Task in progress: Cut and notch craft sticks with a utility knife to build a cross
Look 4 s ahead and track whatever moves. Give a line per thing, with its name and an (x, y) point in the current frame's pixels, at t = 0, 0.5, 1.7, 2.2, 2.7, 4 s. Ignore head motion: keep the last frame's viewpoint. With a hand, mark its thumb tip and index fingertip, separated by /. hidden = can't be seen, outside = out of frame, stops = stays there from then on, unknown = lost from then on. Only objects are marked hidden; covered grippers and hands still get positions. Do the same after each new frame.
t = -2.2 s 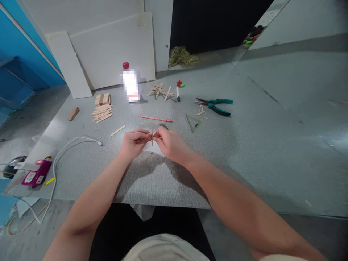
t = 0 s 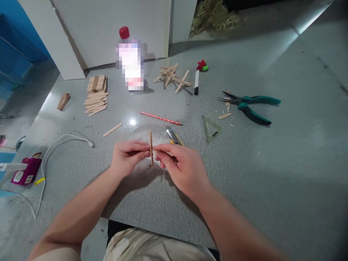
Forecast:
wooden craft-stick cross: (152, 149) (152, 149) (152, 146) (129, 129) (128, 125) (128, 125)
single wooden craft stick: (113, 130) (113, 130) (113, 130) hidden hidden (133, 129)
left hand: (148, 153)/(148, 149) (150, 152)/(149, 149) (148, 145)/(150, 140) (128, 125)/(128, 122) (117, 124)/(114, 118) (131, 142)/(131, 135)
right hand: (158, 152)/(150, 152) (160, 151)/(153, 153) (157, 148)/(154, 143) (156, 147)/(154, 145) (156, 146)/(158, 140) (170, 138)/(175, 130)

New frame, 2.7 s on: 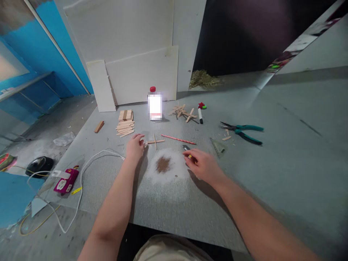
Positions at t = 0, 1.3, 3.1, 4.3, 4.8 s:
single wooden craft stick: hidden (162, 145) (176, 157) (178, 159) (178, 159)
yellow and black utility knife: (190, 154) (193, 152) (197, 158) (194, 157) (194, 158)
left hand: (147, 141)/(144, 137) (163, 154)/(161, 149) (181, 169)/(180, 162) (152, 234)/(150, 225) (139, 214)/(136, 207)
right hand: (182, 159)/(183, 155) (190, 155)/(194, 149) (190, 151)/(192, 146) (187, 149)/(189, 145) (187, 149)/(188, 145)

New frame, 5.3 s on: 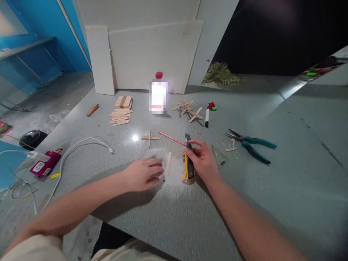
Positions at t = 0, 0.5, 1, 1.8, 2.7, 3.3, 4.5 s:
yellow and black utility knife: (196, 157) (208, 151) (216, 152) (200, 136) (198, 133) stops
red pencil: (173, 139) (173, 139) (176, 139) (225, 143) (229, 154) (205, 172) (186, 173)
clear triangular ruler: (220, 157) (220, 157) (220, 157) (220, 157) hidden hidden (168, 169)
left hand: (160, 182)/(164, 176) (170, 157)/(172, 154) (177, 179)/(175, 178) (204, 161)/(205, 151) (224, 160)/(225, 152) (165, 182)/(168, 175) (166, 162)/(169, 164)

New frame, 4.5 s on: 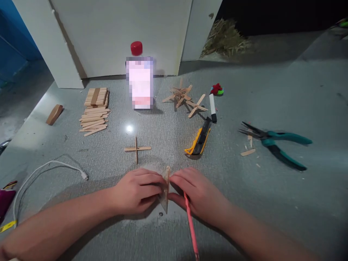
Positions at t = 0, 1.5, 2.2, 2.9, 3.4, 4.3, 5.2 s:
single wooden craft stick: (167, 187) (168, 180) stops
red pencil: (190, 221) (187, 194) (188, 188) (189, 191) (189, 195) (188, 191) (184, 191)
clear triangular ruler: (164, 196) (166, 186) (166, 188) stops
left hand: (159, 194)/(164, 195) (171, 202)/(169, 183) (170, 200)/(170, 178) (170, 202)/(170, 179) (169, 201)/(169, 176) (169, 200)/(169, 176) (166, 198)/(169, 176)
right hand: (168, 193)/(170, 185) (171, 188)/(169, 175) (175, 184)/(169, 170) (175, 185)/(170, 171) (175, 186)/(171, 173) (179, 184)/(170, 173) (178, 185)/(170, 174)

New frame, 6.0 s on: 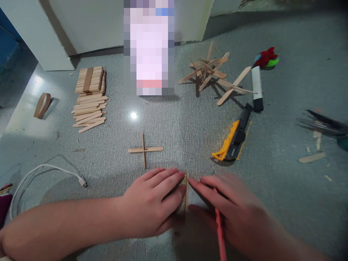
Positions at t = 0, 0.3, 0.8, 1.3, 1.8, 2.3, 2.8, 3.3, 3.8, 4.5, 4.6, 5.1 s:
left hand: (184, 218)/(185, 188) (183, 217)/(185, 187) (183, 216)/(186, 189) (186, 220)/(185, 188) (190, 222)/(185, 188) (185, 222)/(186, 187) (183, 220)/(186, 187) (188, 224)/(186, 188) (187, 220)/(186, 187) (186, 217)/(186, 186) (184, 214)/(186, 187) (187, 219)/(187, 187)

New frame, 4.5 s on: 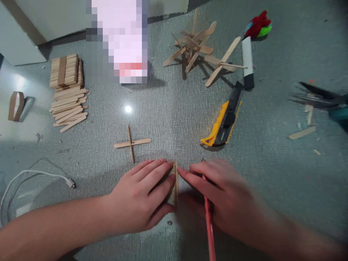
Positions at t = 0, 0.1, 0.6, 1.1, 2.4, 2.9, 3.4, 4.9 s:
red pencil: (209, 218) (209, 218) (209, 218) (208, 218) (209, 219) (209, 220) (210, 220) (240, 231)
right hand: (190, 188)/(177, 176) (190, 188)/(178, 176) (190, 187)/(177, 175) (190, 187)/(178, 176) (188, 186)/(179, 178) (188, 186)/(179, 175) (189, 186)/(178, 176) (198, 193)/(184, 180)

